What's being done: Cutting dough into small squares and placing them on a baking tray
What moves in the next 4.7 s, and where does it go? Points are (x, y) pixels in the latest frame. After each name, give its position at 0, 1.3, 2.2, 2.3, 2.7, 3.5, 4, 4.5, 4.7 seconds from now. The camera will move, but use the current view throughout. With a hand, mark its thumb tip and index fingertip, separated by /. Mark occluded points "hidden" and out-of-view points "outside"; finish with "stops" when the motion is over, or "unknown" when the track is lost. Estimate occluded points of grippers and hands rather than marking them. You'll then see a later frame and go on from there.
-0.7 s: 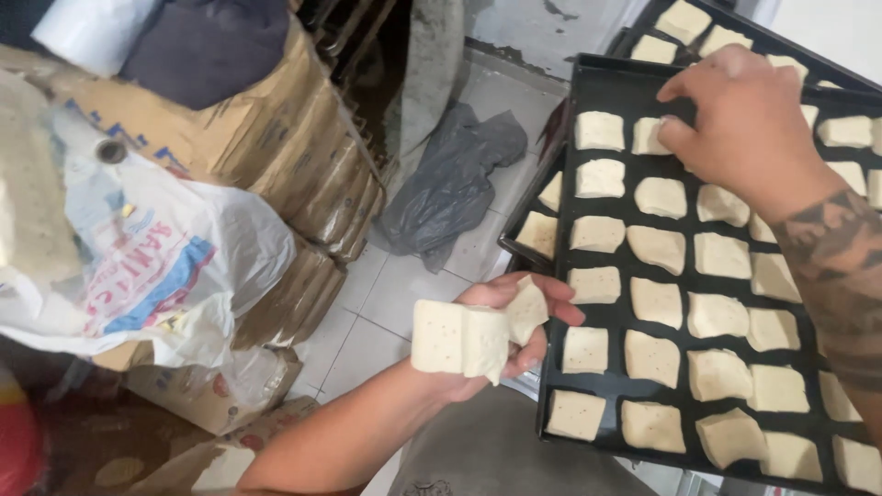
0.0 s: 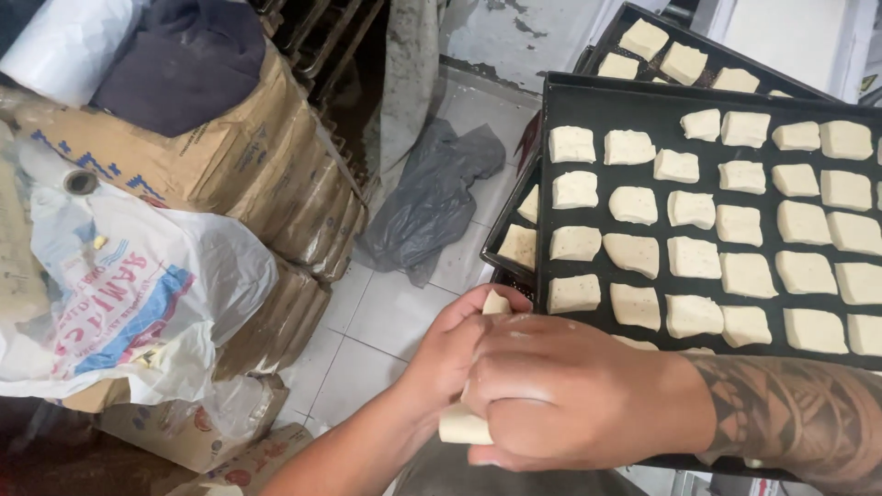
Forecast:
square dough piece: (466, 426) (571, 103) stops
square dough piece with ragged edge: hidden (461, 330) (639, 103) (626, 107) stops
pale dough square: (496, 304) hidden (443, 302) (441, 308) (443, 320) (615, 447) outside outside (810, 221)
small irregular dough piece: (701, 124) (701, 124) (701, 124) (701, 124) (701, 124) (701, 124) (701, 125) (701, 116) (574, 204)
left hand: (509, 318)/(525, 309) (439, 262)/(478, 282) (463, 320)/(460, 279) (455, 321)/(464, 281) (438, 310)/(458, 260) outside/(660, 340) (691, 118)/(674, 116) (697, 124)/(706, 97) (575, 213)/(586, 201)
right hand: (473, 450)/(496, 412) (474, 335)/(446, 289) (645, 99)/(643, 89) (633, 101)/(628, 93) (730, 36)/(739, 44) (650, 464)/(632, 435) outside outside (832, 219)/(823, 203)

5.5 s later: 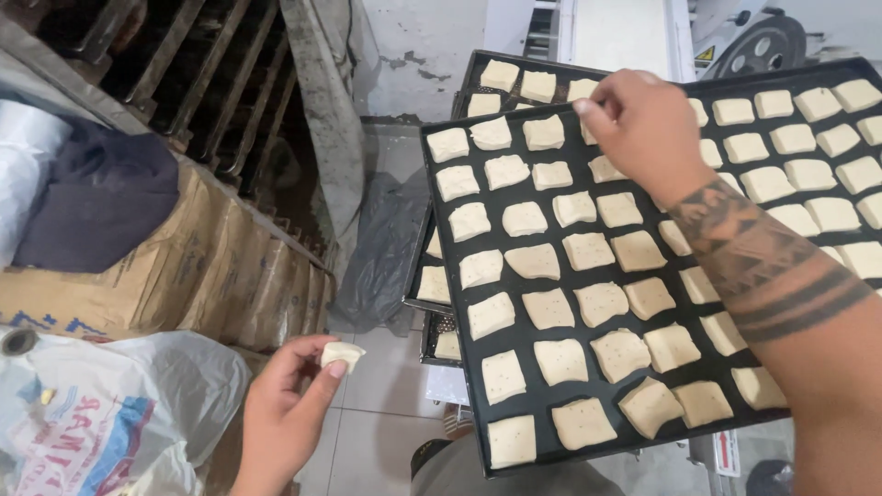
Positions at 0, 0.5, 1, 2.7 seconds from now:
small irregular dough piece: (342, 357) (481, 341) outside outside
left hand: (337, 364)/(336, 347) (484, 345)/(492, 332) outside outside
right hand: (585, 110)/(602, 113) outside outside outside

